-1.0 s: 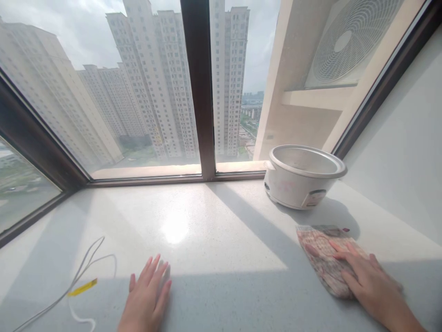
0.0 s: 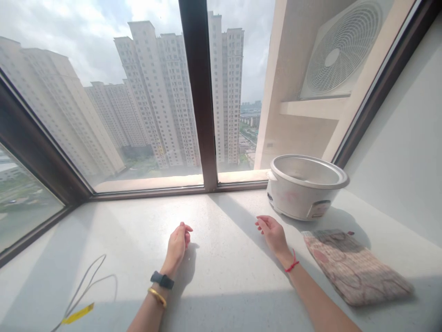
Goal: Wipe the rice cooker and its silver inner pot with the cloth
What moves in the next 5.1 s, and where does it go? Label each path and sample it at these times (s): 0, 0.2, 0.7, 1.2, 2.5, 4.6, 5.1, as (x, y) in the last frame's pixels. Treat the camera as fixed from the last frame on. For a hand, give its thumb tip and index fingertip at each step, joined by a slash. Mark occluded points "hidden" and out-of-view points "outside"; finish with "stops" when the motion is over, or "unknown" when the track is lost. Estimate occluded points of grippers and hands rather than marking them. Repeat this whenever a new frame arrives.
left hand: (185, 219)/(192, 230) (175, 222)/(183, 232) (175, 230)/(181, 235) (175, 229)/(181, 234) (176, 224)/(179, 230) (259, 197)/(251, 191) (267, 177)/(275, 176)
right hand: (258, 217)/(257, 219) (275, 214)/(273, 223) (278, 216)/(277, 223) (276, 216)/(276, 222) (273, 215)/(273, 222) (343, 170)/(337, 177) (351, 167)/(325, 171)

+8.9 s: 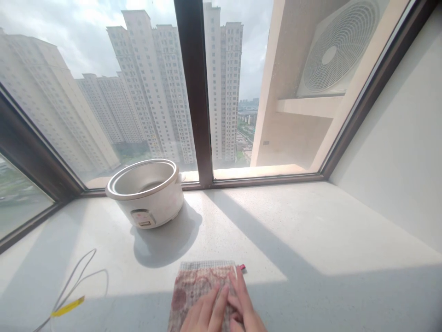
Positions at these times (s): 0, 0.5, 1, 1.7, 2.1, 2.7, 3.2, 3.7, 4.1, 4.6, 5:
white rice cooker: (149, 206) (149, 206) (149, 206) (149, 205) (143, 205) (136, 205) stops
silver inner pot: (142, 179) (142, 179) (142, 179) (142, 179) (137, 179) (129, 180) stops
pink patterned cloth: hidden (119, 290) (114, 286) (104, 278) stops

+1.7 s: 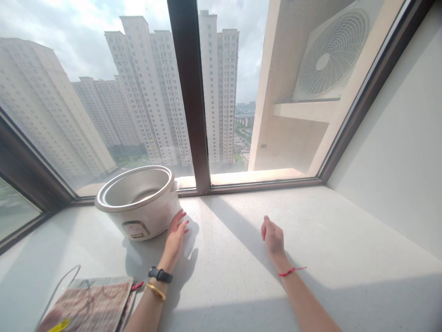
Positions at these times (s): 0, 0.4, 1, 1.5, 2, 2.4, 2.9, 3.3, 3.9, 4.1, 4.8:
white rice cooker: (142, 216) (135, 216) (128, 217) stops
silver inner pot: (135, 188) (130, 188) (120, 189) stops
left hand: (186, 219)/(183, 214) (172, 216)/(170, 211) (171, 219)/(168, 215) (180, 229)/(183, 234) (176, 230)/(170, 223) (179, 230)/(173, 225) (181, 231)/(179, 227) (181, 231)/(182, 230) stops

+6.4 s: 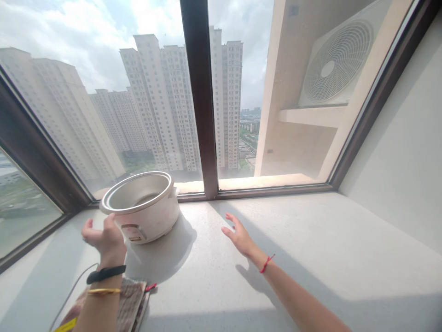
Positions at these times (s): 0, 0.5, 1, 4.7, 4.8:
white rice cooker: (145, 220) (146, 221) (147, 222) (230, 217) (230, 217)
silver inner pot: (137, 193) (140, 193) (142, 194) (231, 176) (234, 170)
pink patterned cloth: (124, 307) (124, 307) (124, 307) (290, 185) (304, 182)

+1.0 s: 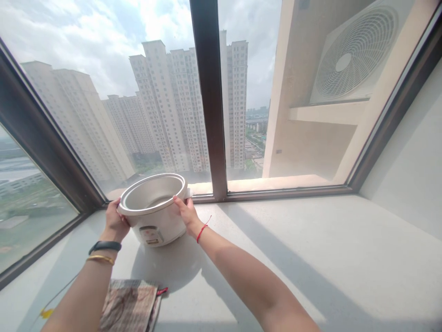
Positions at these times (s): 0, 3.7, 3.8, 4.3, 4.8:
white rice cooker: (157, 223) (243, 220) (243, 220) (243, 220) hidden
silver inner pot: (153, 195) (244, 177) (248, 172) (224, 212) (252, 215)
pink patterned cloth: (129, 306) (326, 190) (355, 188) (364, 244) (255, 227)
left hand: (121, 199)/(129, 196) (219, 180)/(217, 164) (219, 179)/(217, 163) (201, 248)/(181, 212) (226, 254)/(201, 212)

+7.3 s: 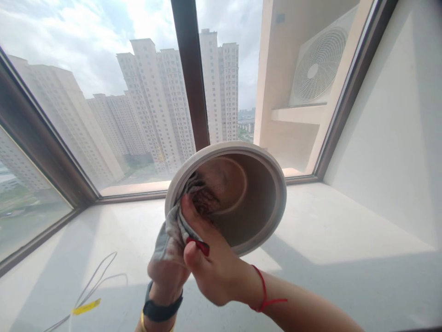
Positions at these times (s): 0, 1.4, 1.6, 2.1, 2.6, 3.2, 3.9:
silver inner pot: (227, 200) (216, 215) (216, 231) (225, 259) (249, 269) (236, 259) (227, 244)
pink patterned cloth: (181, 226) (239, 237) (248, 236) (233, 214) (211, 219) (262, 220) (280, 223)
left hand: (184, 230)/(184, 218) (207, 252)/(211, 246) (198, 263)/(200, 263) (190, 270)/(188, 275) (208, 277)/(211, 271) (203, 257)/(196, 251) (213, 276)/(216, 292)
right hand: (179, 249)/(179, 201) (237, 256)/(224, 254) (248, 250)/(244, 251) (255, 241)/(235, 218) (222, 224)/(204, 221) (265, 232)/(266, 205) (286, 225)/(276, 211)

